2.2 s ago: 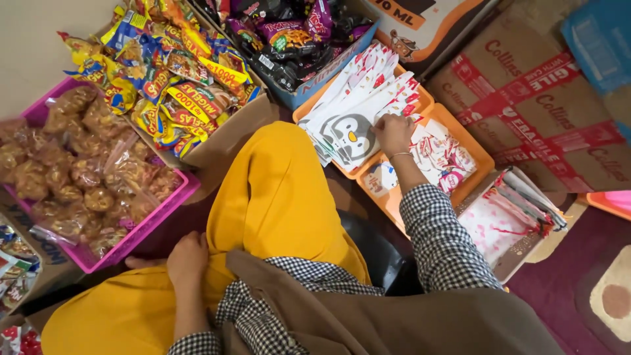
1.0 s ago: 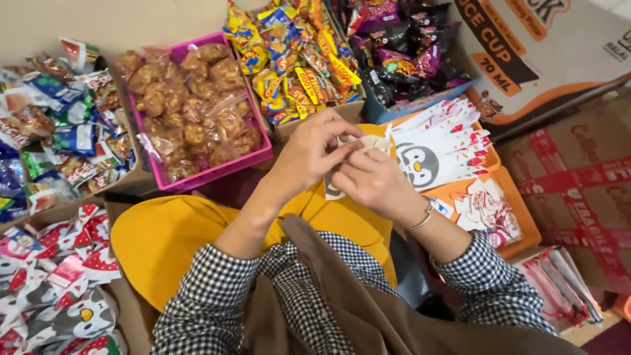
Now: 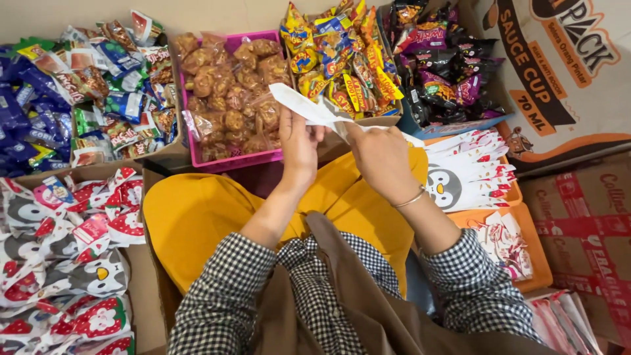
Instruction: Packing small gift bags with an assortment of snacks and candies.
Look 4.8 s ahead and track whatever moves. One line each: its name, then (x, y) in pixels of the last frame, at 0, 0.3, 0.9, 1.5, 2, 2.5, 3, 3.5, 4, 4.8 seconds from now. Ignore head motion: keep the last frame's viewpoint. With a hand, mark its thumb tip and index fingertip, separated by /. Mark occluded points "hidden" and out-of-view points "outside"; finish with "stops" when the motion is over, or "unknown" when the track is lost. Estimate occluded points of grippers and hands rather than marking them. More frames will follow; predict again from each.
white penguin gift bag: (330, 120) (329, 125) (309, 135) (228, 145) (223, 137) (223, 133) (213, 135) (164, 125) (72, 135) (78, 130)
clear bag of brown snacks: (268, 110) (268, 110) (268, 110) (271, 109) (274, 107) (249, 63) (220, 137) (156, 139) (71, 141) (78, 137)
green and brown snack stick packet: hidden hidden hidden hidden hidden (146, 85) (146, 85) (146, 85) (126, 77) (128, 73)
left hand: (294, 104)/(302, 94) (344, 137)/(312, 106) (300, 136)/(305, 134) (201, 142)/(199, 140) (201, 133)/(201, 135) (194, 126)/(196, 139) (192, 129)/(195, 128) (152, 118)/(156, 114) (38, 144)/(47, 142) (45, 140)/(53, 143)
right hand: (353, 139)/(349, 129) (338, 144)/(348, 121) (308, 138)/(299, 125) (261, 114)/(256, 111) (276, 118)/(285, 105) (251, 72)/(259, 60) (237, 147)/(233, 133) (193, 119)/(197, 125) (128, 85)/(119, 81) (138, 73)/(135, 70)

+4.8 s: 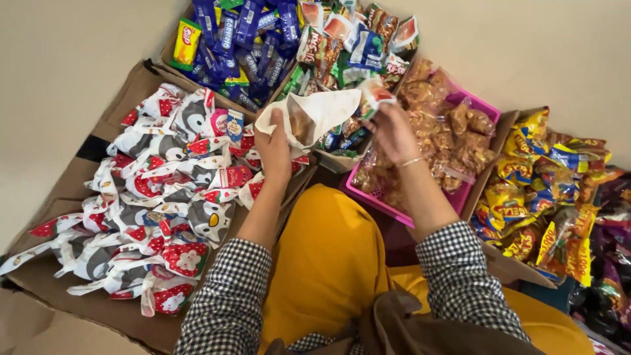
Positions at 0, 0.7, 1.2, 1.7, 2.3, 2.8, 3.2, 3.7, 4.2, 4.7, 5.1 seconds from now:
white penguin gift bag: (304, 118) (313, 131) (318, 131) (320, 116) (314, 97) (311, 98) (312, 92) (345, 143) (442, 206) (496, 285) (527, 314)
green and brown snack stick packet: (375, 97) (323, 126) (324, 130) (316, 115) (315, 93) (310, 93) (317, 90) (350, 137) (456, 200) (495, 280) hidden
blue cookie packet: hidden hidden hidden hidden (251, 58) (248, 57) (239, 18) (349, 93) (512, 153) (608, 284) (552, 320)
left hand: (278, 112)/(276, 111) (300, 117)/(309, 121) (312, 120)/(298, 121) (299, 120)/(303, 123) (266, 73)/(268, 73) (267, 87)/(265, 85) (238, 46)/(242, 32) (345, 111)/(318, 70) (404, 223)/(402, 213) (514, 259)/(510, 246) (570, 315)/(579, 303)
right hand: (383, 103)/(380, 97) (314, 130)/(333, 114) (338, 112)/(369, 79) (334, 90)/(334, 95) (331, 70)/(336, 72) (330, 73)/(334, 73) (333, 68)/(330, 61) (357, 97)/(360, 79) (498, 160)/(517, 155) (581, 279)/(597, 281) (534, 324)/(552, 320)

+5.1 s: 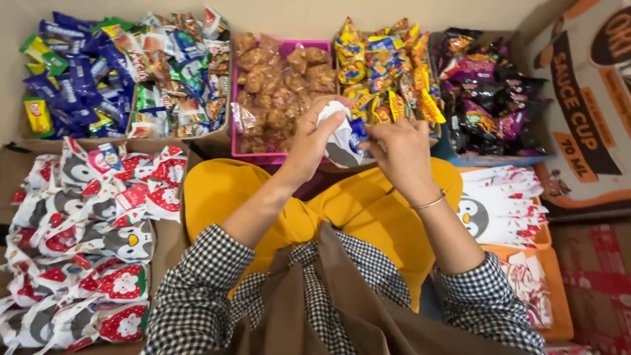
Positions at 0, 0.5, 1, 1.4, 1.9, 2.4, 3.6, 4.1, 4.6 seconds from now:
white penguin gift bag: (341, 141) (396, 164) (461, 183) (469, 190) (468, 195) (466, 198) (449, 204) (467, 199) (479, 191)
blue cookie packet: (357, 133) (410, 153) (468, 174) (476, 185) (484, 187) hidden hidden hidden hidden
left hand: (344, 117)/(351, 107) (416, 138)/(427, 134) (461, 174)/(461, 149) (464, 187)/(468, 158) (469, 191)/(470, 161) (476, 194)/(470, 164) (481, 161)/(469, 178) (475, 151)/(465, 168) (490, 165)/(478, 171)
right hand: (363, 148)/(367, 136) (400, 168)/(410, 160) (480, 189)/(478, 172) (491, 200)/(492, 190) (477, 209)/(489, 176) (484, 186)/(487, 187) (464, 187)/(467, 193) (487, 180)/(474, 184) (557, 165)/(529, 172)

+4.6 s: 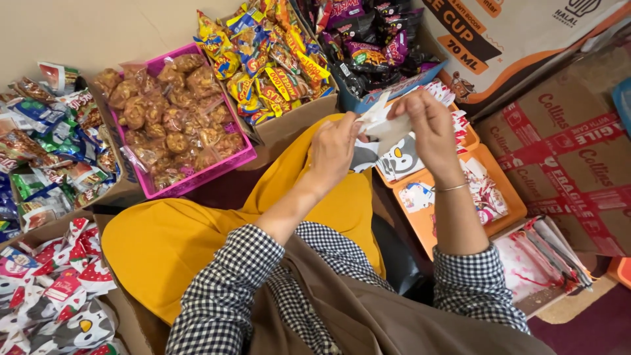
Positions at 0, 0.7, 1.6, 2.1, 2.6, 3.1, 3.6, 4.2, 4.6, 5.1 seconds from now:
white penguin gift bag: (366, 150) (371, 150) (365, 147) (366, 142) (365, 149) (369, 156) (367, 167) stops
blue and white gift tag: (415, 196) (415, 196) (415, 196) (415, 196) (415, 196) (415, 196) (415, 196) (415, 196) (420, 194) (425, 156)
left hand: (362, 122)/(358, 131) (367, 127)/(369, 128) (367, 95)/(368, 89) (340, 91)/(350, 57) (341, 98)/(322, 59) (359, 106)/(365, 108) (367, 118)/(364, 120) (358, 121)/(356, 126) (356, 122)/(349, 132) (359, 123)/(351, 133)
right hand: (413, 99)/(398, 114) (384, 133)/(387, 120) (400, 107)/(397, 109) (389, 111)/(382, 111) (375, 119)/(369, 120) (418, 99)/(417, 93) (470, 192)/(472, 191) (431, 207)/(436, 204) (433, 202)/(438, 203) (442, 162)/(445, 161)

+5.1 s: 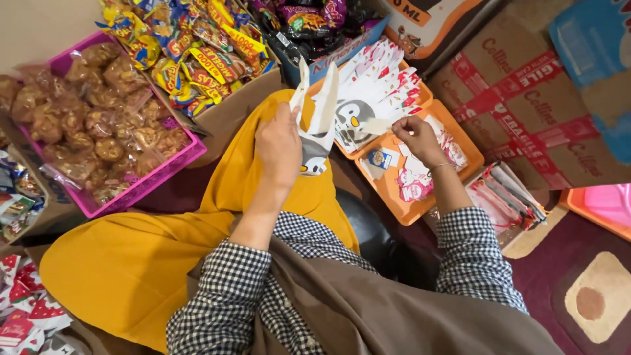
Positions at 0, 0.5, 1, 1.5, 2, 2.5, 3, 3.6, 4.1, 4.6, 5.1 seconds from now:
white penguin gift bag: (313, 151) (313, 152) (315, 145) (319, 143) (312, 146) (310, 144) (289, 143) (263, 137) (268, 136) (263, 138) (279, 147)
blue and white gift tag: (378, 126) (387, 100) (354, 75) (353, 80) (356, 104) (342, 87) (317, 133) (300, 146) (298, 133) (297, 135) (310, 138)
left hand: (298, 108)/(293, 120) (298, 111)/(295, 119) (306, 117)/(301, 127) (309, 116)/(305, 126) (305, 108)/(301, 100) (316, 134)/(307, 129) (287, 118)/(277, 124) (250, 95)/(256, 120) (249, 110)/(246, 95) (213, 99)/(225, 86) (212, 118)/(233, 134)
right hand: (394, 130)/(397, 129) (391, 99)/(391, 89) (370, 92)/(372, 59) (353, 108)/(356, 66) (345, 109)/(348, 94) (332, 81)/(351, 79) (308, 117)/(303, 111) (295, 142)/(304, 129) (291, 91)/(299, 101) (294, 92)/(302, 100) (302, 90)/(309, 95)

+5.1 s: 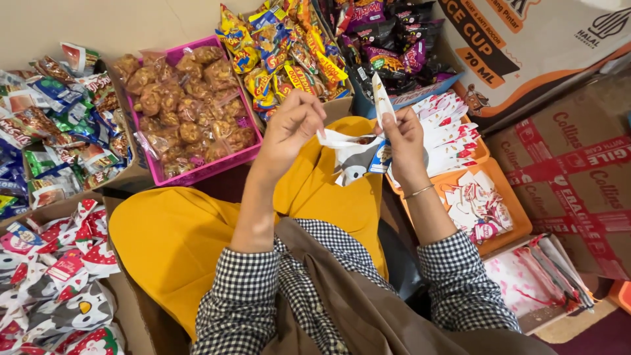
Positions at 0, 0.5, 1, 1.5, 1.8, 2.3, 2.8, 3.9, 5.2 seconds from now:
white penguin gift bag: (355, 158) (353, 157) (340, 162) (344, 161) (339, 168) (331, 152) (335, 145) (76, 328) (52, 330)
blue and white gift tag: (381, 158) (373, 155) (357, 177) (363, 173) (371, 180) (344, 183) (361, 162) hidden hidden
left hand: (317, 118)/(325, 136) (347, 129)/(359, 127) (350, 126)/(343, 117) (350, 124)/(337, 131) (338, 117)/(331, 128) (314, 109)/(312, 119) (310, 106)/(307, 117) (95, 325)/(60, 348) (99, 303)/(61, 311)
right hand: (385, 115)/(389, 121) (385, 114)/(389, 122) (353, 139)/(361, 136) (358, 141)/(355, 133) (351, 143)/(345, 132) (356, 163)/(353, 170) (373, 130)/(371, 139) (340, 133)/(348, 126) (336, 133)/(345, 126)

